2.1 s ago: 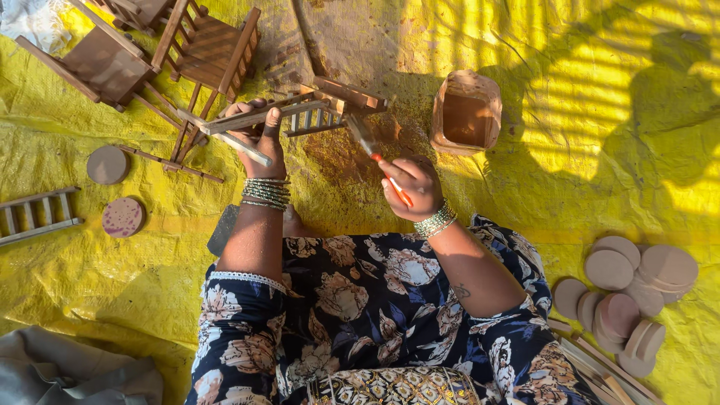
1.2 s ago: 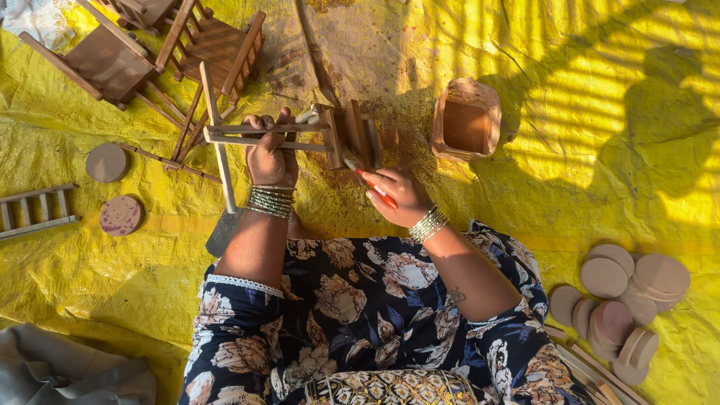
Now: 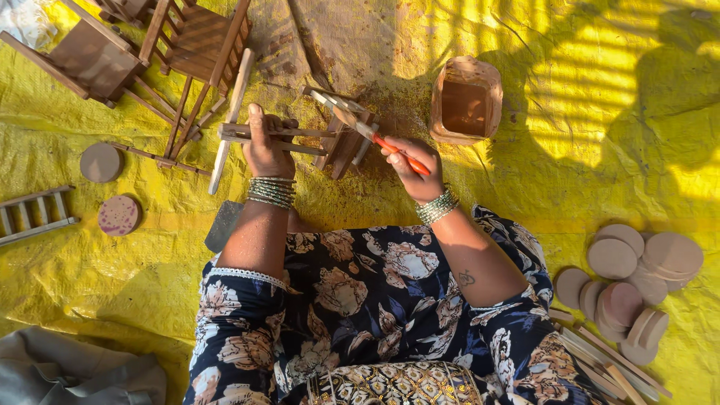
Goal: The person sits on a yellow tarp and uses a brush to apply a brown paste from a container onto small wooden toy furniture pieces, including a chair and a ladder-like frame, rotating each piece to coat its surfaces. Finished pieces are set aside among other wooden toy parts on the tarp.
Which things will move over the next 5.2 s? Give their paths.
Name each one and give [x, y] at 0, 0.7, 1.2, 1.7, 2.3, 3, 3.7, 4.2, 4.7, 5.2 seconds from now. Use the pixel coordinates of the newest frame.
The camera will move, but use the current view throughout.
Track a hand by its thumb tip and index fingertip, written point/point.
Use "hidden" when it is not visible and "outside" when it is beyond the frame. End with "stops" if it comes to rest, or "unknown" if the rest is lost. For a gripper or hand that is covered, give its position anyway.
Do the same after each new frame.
wooden toy cart with long shafts and crossbar: [323, 135] [325, 143] [317, 146] [315, 145] [318, 154] [326, 153] [337, 153] [330, 150] [324, 142] [321, 142]
paintbrush with orange handle: [380, 141] [407, 135] [421, 130] [384, 144] [412, 144] [487, 124] [465, 126] [452, 117] [411, 138] [407, 138]
left hand: [256, 111]/[270, 122] [251, 122]/[258, 132] [222, 118]/[233, 125] [201, 112]/[225, 131] [203, 109]/[228, 129] [235, 109]/[244, 116] [332, 148]/[329, 134] [316, 125]/[325, 132] [285, 110]/[309, 130] [279, 110]/[308, 133]
right hand: [392, 157]/[388, 144] [436, 129]/[424, 131] [426, 128]/[423, 129] [388, 151]/[386, 142] [409, 144]/[407, 141] [481, 110]/[484, 111] [469, 123]/[465, 121] [486, 109]/[469, 111] [429, 127]/[422, 130] [422, 129]/[415, 130]

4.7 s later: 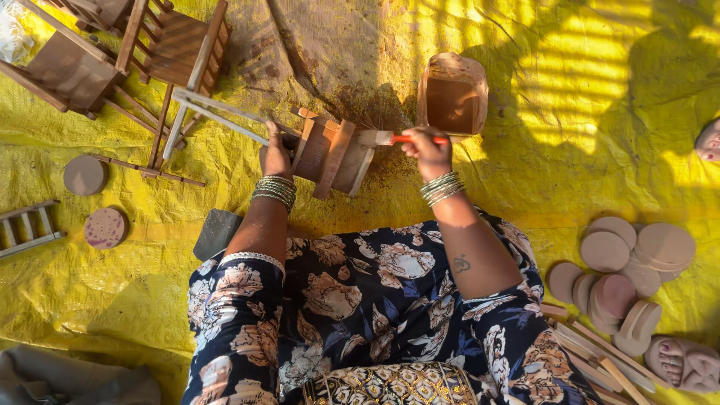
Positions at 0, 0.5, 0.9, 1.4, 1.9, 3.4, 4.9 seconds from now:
wooden toy cart with long shafts and crossbar: [309, 146] [306, 146] [310, 147] [318, 150] [325, 154] [296, 135] [309, 143]
paintbrush with orange handle: [396, 138] [393, 138] [388, 143] [405, 120] [396, 142] [365, 148] [479, 112]
left hand: [267, 115]/[293, 135] [261, 116]/[293, 137] [267, 116]/[294, 137] [279, 122]/[299, 138] [319, 137]/[321, 142] [232, 130]/[277, 132] [308, 143]/[305, 133]
right hand: [414, 127]/[407, 130] [407, 129]/[400, 131] [400, 133]/[391, 134] [430, 112]/[416, 115] [407, 129]/[407, 139] [368, 158]/[365, 151] [478, 111]/[479, 108]

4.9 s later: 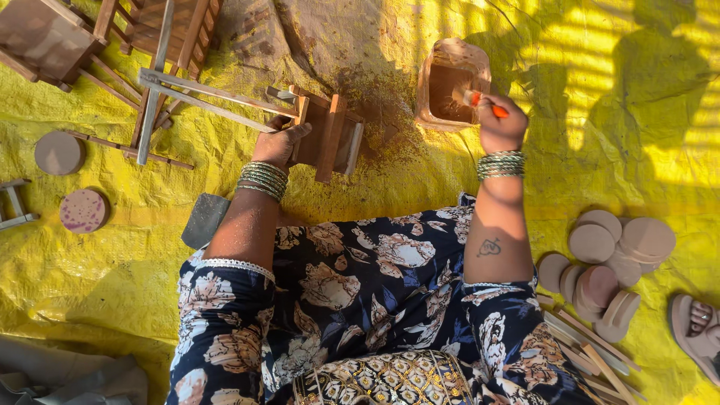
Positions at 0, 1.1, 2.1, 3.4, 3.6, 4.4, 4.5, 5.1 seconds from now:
paintbrush with orange handle: [480, 101] [378, 126] [367, 145] [377, 153] [389, 125] [365, 134] [366, 137] [377, 154]
left hand: [306, 126]/[303, 116] [296, 110]/[294, 111] [293, 108]/[288, 110] [322, 119]/[310, 118] [321, 119]/[309, 118] [297, 113]/[294, 113] [297, 114]/[293, 114] [293, 111]/[285, 111]
right hand: [479, 100]/[481, 96] [387, 124]/[382, 123] [375, 145]/[370, 141] [382, 144]/[384, 152] [391, 124]/[394, 134] [375, 145]/[374, 136] [373, 146]/[372, 138] [389, 145]/[385, 148]

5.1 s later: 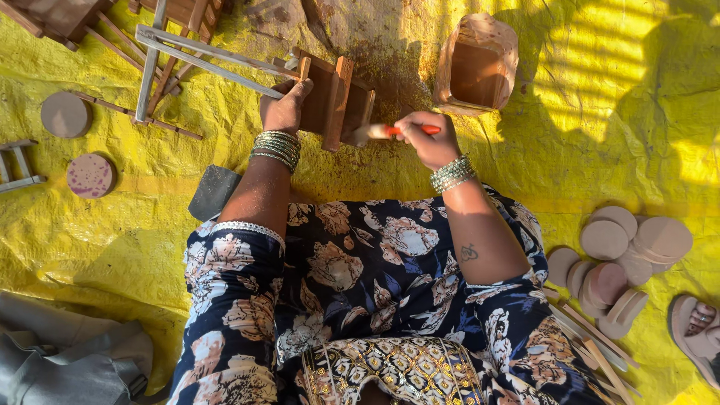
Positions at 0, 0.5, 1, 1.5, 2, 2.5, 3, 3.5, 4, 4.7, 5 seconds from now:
wooden toy cart with long shafts and crossbar: [313, 93] [293, 82] [275, 54] [276, 55] [274, 59] [319, 80] [288, 67] [287, 69] [243, 53] [301, 86] [281, 74]
paintbrush with orange handle: [391, 132] [367, 138] [370, 114] [370, 119] [374, 115] [399, 106] [376, 112] [429, 76] [377, 109] [404, 112] [414, 98]
left hand: [307, 82]/[299, 82] [284, 69]/[286, 70] [263, 57]/[267, 57] [267, 59]/[267, 59] [270, 58]/[267, 57] [325, 77]/[316, 80] [287, 62]/[282, 64] [273, 60]/[273, 62] [229, 48]/[231, 49] [282, 72]/[276, 84] [260, 63]/[260, 71]
right hand: [405, 123]/[400, 126] [373, 146]/[370, 138] [374, 136]/[372, 121] [379, 134]/[376, 119] [382, 132]/[379, 121] [399, 109]/[398, 115] [379, 123]/[378, 116] [429, 100]/[429, 85] [384, 134]/[381, 113] [432, 98]/[418, 105] [446, 90]/[429, 96]

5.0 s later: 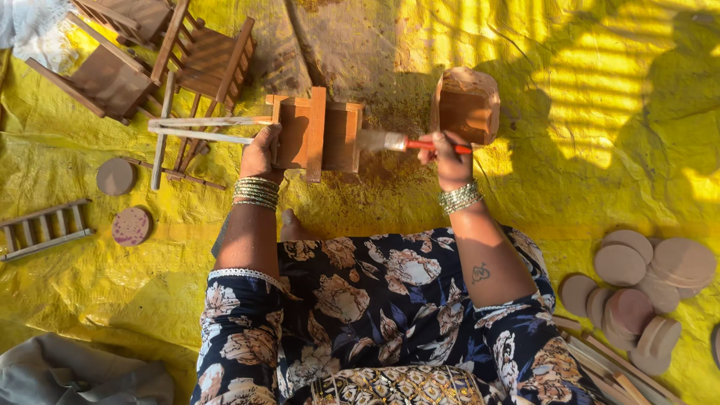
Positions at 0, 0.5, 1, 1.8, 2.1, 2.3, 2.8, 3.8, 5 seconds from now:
wooden toy cart with long shafts and crossbar: [292, 133] [279, 128] [271, 124] [274, 120] [283, 120] [278, 120] [282, 128] [298, 157] [299, 152]
paintbrush with orange handle: [411, 144] [407, 133] [374, 159] [373, 157] [358, 174] [362, 163] [375, 154] [340, 181] [471, 136]
left hand: [275, 126]/[274, 132] [258, 126]/[269, 117] [250, 125]/[252, 125] [265, 121]/[262, 133] [272, 124]/[269, 134] [268, 123]/[266, 132] [280, 125]/[259, 114] [273, 141]/[269, 142] [280, 142]/[274, 128]
right hand: [438, 135]/[424, 142] [421, 142]/[413, 137] [391, 169]/[384, 161] [382, 174]/[378, 163] [364, 183]/[358, 171] [366, 182]/[362, 171] [384, 171]/[380, 161] [348, 206]/[342, 190] [472, 129]/[471, 128]

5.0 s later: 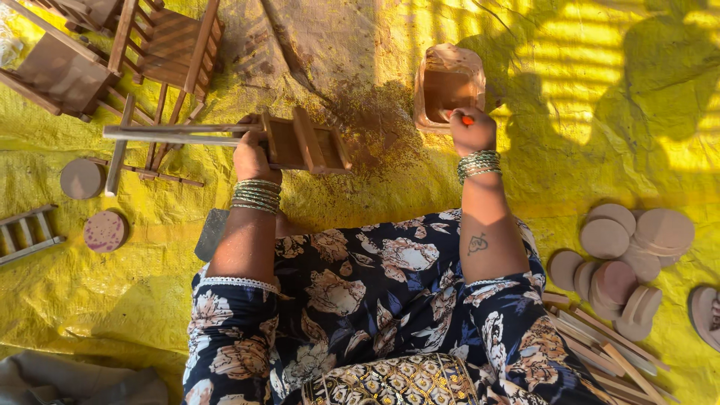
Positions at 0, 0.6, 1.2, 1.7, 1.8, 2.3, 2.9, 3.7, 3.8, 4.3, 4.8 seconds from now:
wooden toy cart with long shafts and crossbar: [281, 142] [282, 138] [272, 138] [272, 139] [271, 138] [270, 137] [293, 124] [306, 129] [306, 129] [292, 121] [267, 105]
paintbrush with orange handle: [458, 116] [457, 117] [413, 119] [379, 138] [375, 145] [376, 150] [374, 137] [369, 165] [362, 172] [384, 135] [392, 119]
left hand: [259, 132]/[252, 117] [273, 126]/[262, 122] [259, 128]/[259, 135] [260, 127]/[259, 136] [259, 128]/[259, 137] [258, 127]/[258, 136] [292, 132]/[271, 110] [311, 136]/[302, 128] [310, 136]/[301, 128] [285, 122]/[282, 116] [240, 111]/[251, 104]
right hand: [458, 109]/[458, 108] [468, 110]/[463, 112] [446, 114]/[432, 116] [394, 132]/[384, 134] [390, 139]/[381, 142] [395, 142]/[386, 144] [381, 139]/[378, 140] [369, 150]/[370, 165] [362, 158]/[368, 172] [407, 133]/[396, 136] [417, 129]/[404, 125]

